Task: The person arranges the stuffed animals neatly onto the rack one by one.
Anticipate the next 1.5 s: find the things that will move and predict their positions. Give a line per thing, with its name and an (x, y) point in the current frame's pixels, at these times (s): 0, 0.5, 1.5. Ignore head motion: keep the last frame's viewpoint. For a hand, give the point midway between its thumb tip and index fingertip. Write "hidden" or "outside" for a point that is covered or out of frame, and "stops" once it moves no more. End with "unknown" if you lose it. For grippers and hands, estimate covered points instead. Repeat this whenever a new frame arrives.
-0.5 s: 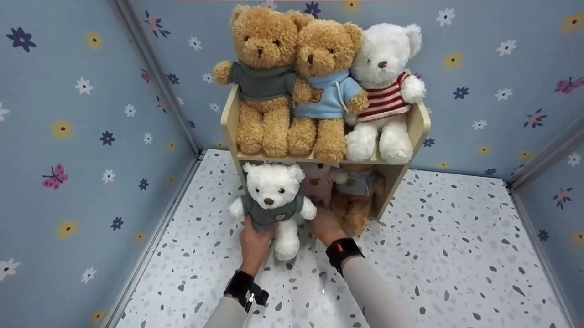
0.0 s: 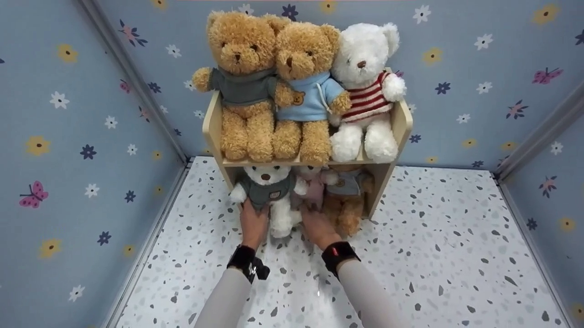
white teddy bear in green shirt: (268, 191) (271, 180) (271, 187)
left hand: (255, 193) (254, 184) (268, 196)

